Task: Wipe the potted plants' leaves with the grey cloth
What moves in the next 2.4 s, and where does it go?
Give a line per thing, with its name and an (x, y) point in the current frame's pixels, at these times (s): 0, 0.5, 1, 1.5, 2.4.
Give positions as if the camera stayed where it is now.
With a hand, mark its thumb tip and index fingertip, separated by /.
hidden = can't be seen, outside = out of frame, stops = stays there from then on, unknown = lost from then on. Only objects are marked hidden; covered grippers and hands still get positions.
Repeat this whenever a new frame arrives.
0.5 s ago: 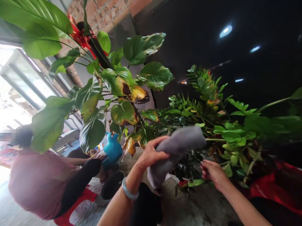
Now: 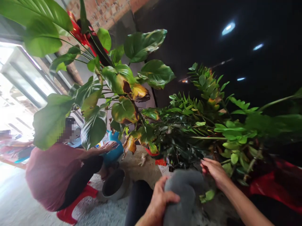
grey cloth: (185, 195) (184, 188) (185, 179) (190, 171) (203, 150)
left hand: (176, 192)/(173, 180) (181, 183)/(178, 174) (179, 184)/(176, 171) (182, 173)/(185, 168) (160, 150)/(161, 145)

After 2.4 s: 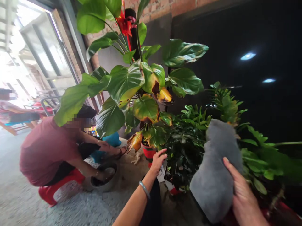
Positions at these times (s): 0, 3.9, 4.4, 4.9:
grey cloth: (217, 169) (177, 179) (167, 166) (174, 169)
left hand: (166, 156)/(167, 151) (158, 154)/(166, 156) stops
right hand: (220, 161)/(215, 160) (173, 167)/(173, 167) (167, 157)/(167, 156) (175, 162)/(175, 162)

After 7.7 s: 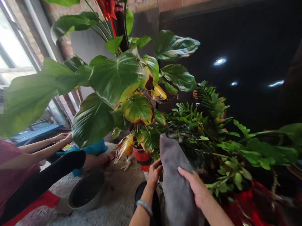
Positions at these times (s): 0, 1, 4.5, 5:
grey cloth: (177, 180) (205, 164) (168, 194) (165, 196)
right hand: (178, 169)/(176, 170) (213, 154)/(212, 154) (169, 183)/(168, 175) (169, 177)/(169, 174)

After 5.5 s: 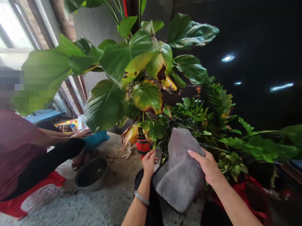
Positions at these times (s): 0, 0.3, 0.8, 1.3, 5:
grey cloth: (181, 169) (188, 169) (184, 185) (189, 178) (200, 170)
right hand: (187, 150)/(187, 149) (183, 156)/(181, 154) (185, 180)/(183, 172) (192, 184)/(190, 180) (202, 165)/(195, 162)

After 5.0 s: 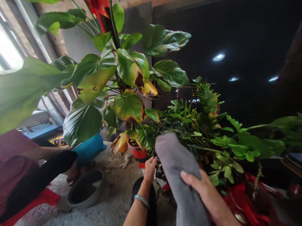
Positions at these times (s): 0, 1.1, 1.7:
grey cloth: (182, 177) (202, 181) (208, 169)
right hand: (182, 172)/(179, 168) (201, 164)/(196, 162) (210, 156)/(207, 153)

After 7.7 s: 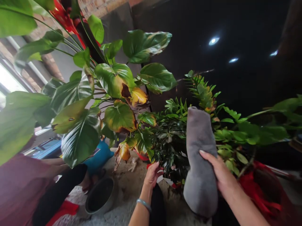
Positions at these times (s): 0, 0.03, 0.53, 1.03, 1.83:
grey cloth: (201, 162) (198, 166) (199, 157) (204, 154) (206, 192)
right hand: (199, 155)/(197, 156) (196, 157)/(194, 158) (197, 152)/(197, 153) (199, 157)/(200, 157) (204, 184)/(203, 185)

